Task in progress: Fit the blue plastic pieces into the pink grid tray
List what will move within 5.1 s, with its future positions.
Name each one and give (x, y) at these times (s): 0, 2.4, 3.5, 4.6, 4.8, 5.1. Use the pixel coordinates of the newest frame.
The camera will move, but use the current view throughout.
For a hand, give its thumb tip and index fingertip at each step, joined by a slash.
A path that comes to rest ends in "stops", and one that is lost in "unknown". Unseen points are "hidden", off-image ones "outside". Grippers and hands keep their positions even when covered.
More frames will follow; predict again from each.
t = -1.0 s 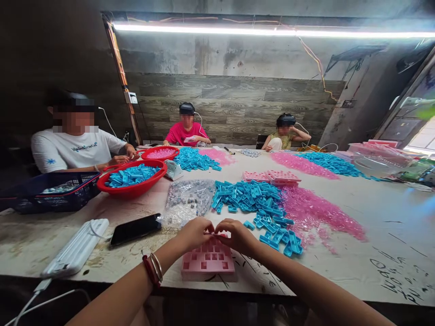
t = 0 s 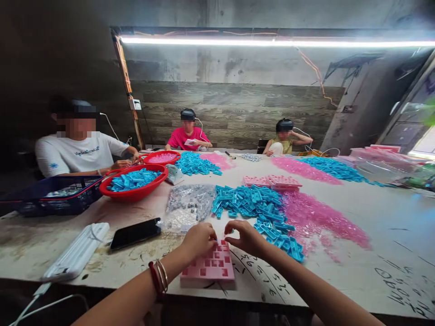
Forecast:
left hand: (214, 241)/(216, 242) (216, 244)/(216, 246) (189, 215)/(196, 213) (198, 227)/(205, 218) (205, 233)/(213, 225) (218, 244)/(224, 244)
right hand: (228, 238)/(226, 235) (213, 244)/(215, 250) (221, 223)/(212, 222) (216, 222)/(208, 218) (217, 222)/(214, 226) (230, 220)/(224, 220)

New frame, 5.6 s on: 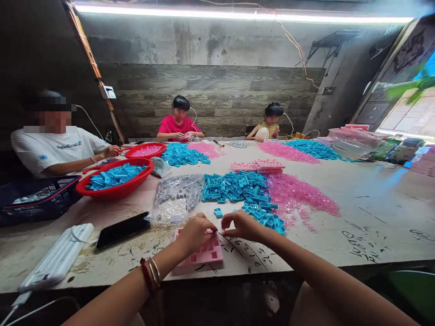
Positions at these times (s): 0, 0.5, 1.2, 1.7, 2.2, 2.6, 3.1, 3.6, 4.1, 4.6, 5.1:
left hand: (212, 232)/(218, 233) (213, 234)/(218, 230) (212, 233)/(217, 225) (211, 234)/(216, 224) (214, 231)/(215, 224) (213, 233)/(218, 221) (211, 234)/(216, 224) (211, 231)/(215, 224) (212, 230)/(214, 230) stops
right hand: (225, 234)/(223, 232) (229, 234)/(227, 235) (222, 229)/(217, 228) (219, 230)/(215, 230) (213, 234)/(213, 236) (211, 235)/(213, 238) (212, 233)/(214, 237) (215, 234)/(215, 235) (213, 233)/(215, 234) (215, 232)/(212, 232) (216, 230)/(216, 232)

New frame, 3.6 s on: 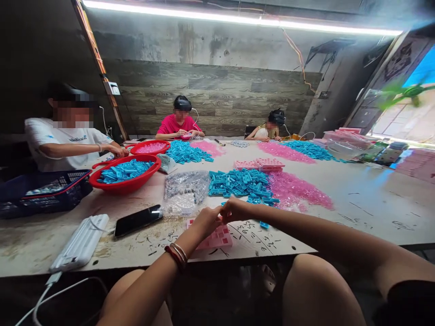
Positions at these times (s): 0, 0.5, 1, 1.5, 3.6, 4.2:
left hand: (221, 220)/(224, 214) (222, 219)/(224, 219) (222, 220)/(224, 220) (222, 217)/(222, 221) (182, 200)/(185, 194) (185, 198)/(187, 200)
right hand: (225, 223)/(225, 223) (224, 221)/(225, 223) (225, 221)/(223, 221) (225, 219)/(225, 221) (289, 207)/(282, 203) (293, 205)/(287, 203)

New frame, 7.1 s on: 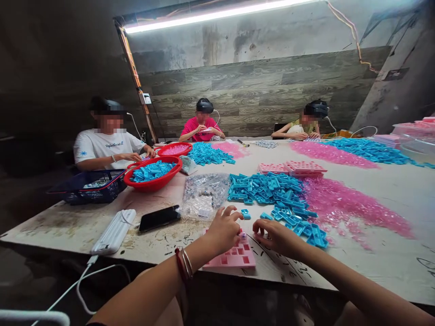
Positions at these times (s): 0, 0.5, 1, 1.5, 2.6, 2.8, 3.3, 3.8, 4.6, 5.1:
left hand: (238, 236)/(240, 238) (237, 237)/(239, 240) (235, 240)/(238, 241) (236, 238)/(238, 242) (236, 243)/(237, 237) (232, 243)/(233, 231) (232, 239)/(233, 235) (234, 238)/(234, 240) (232, 237)/(231, 242) (224, 233)/(225, 229)
right hand: (258, 235)/(255, 234) (258, 235)/(255, 234) (259, 237)/(257, 236) (259, 236)/(258, 236) (257, 234)/(256, 232) (245, 234)/(244, 231) (237, 240)/(234, 239) (233, 242)/(234, 242) (233, 243)/(235, 242) (236, 234)/(232, 224)

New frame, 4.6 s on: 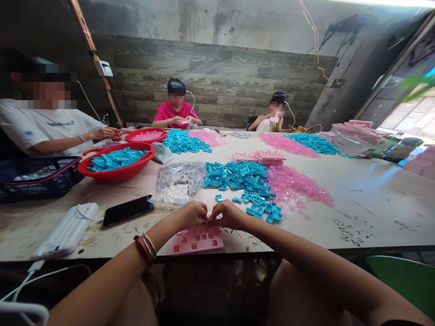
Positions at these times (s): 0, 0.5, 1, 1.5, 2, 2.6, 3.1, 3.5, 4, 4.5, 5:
pink grid tray: (198, 237) (198, 236) (199, 226) (199, 231) (203, 226) stops
left hand: (207, 222)/(205, 226) (199, 219)/(201, 215) (204, 214)/(207, 212) (206, 232)/(212, 213) (197, 204)/(198, 202) (163, 196)/(170, 197) (187, 201)/(194, 198) (206, 217)/(211, 219) (205, 220)/(215, 218) (204, 219)/(210, 221) (207, 218)/(208, 224)
right hand: (207, 227)/(209, 225) (210, 219)/(207, 210) (209, 220)/(210, 219) (208, 223)/(210, 219) (212, 218)/(210, 211) (264, 195)/(260, 193) (284, 206)/(279, 205) (281, 204)/(277, 203) (276, 201)/(275, 196) (237, 223)/(233, 222) (233, 226)/(228, 224)

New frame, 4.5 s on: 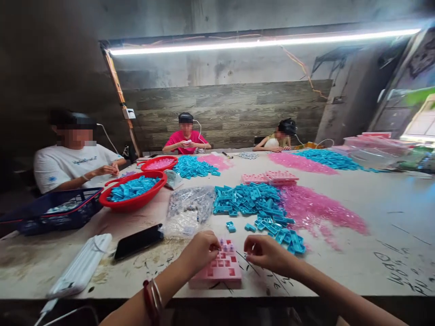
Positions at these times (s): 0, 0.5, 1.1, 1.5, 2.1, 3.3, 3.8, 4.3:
left hand: (215, 252)/(222, 254) (218, 250)/(219, 257) (220, 247)/(222, 253) (221, 243)/(223, 250) (221, 242)/(222, 249) (217, 252)/(221, 244) (219, 250)/(223, 245) (222, 247)/(222, 249)
right hand: (252, 256)/(247, 255) (248, 261)/(242, 258) (246, 253)/(241, 251) (244, 253)/(241, 250) (243, 252)/(241, 250) (226, 249)/(220, 246) (223, 251)/(220, 251) (221, 251)/(222, 253)

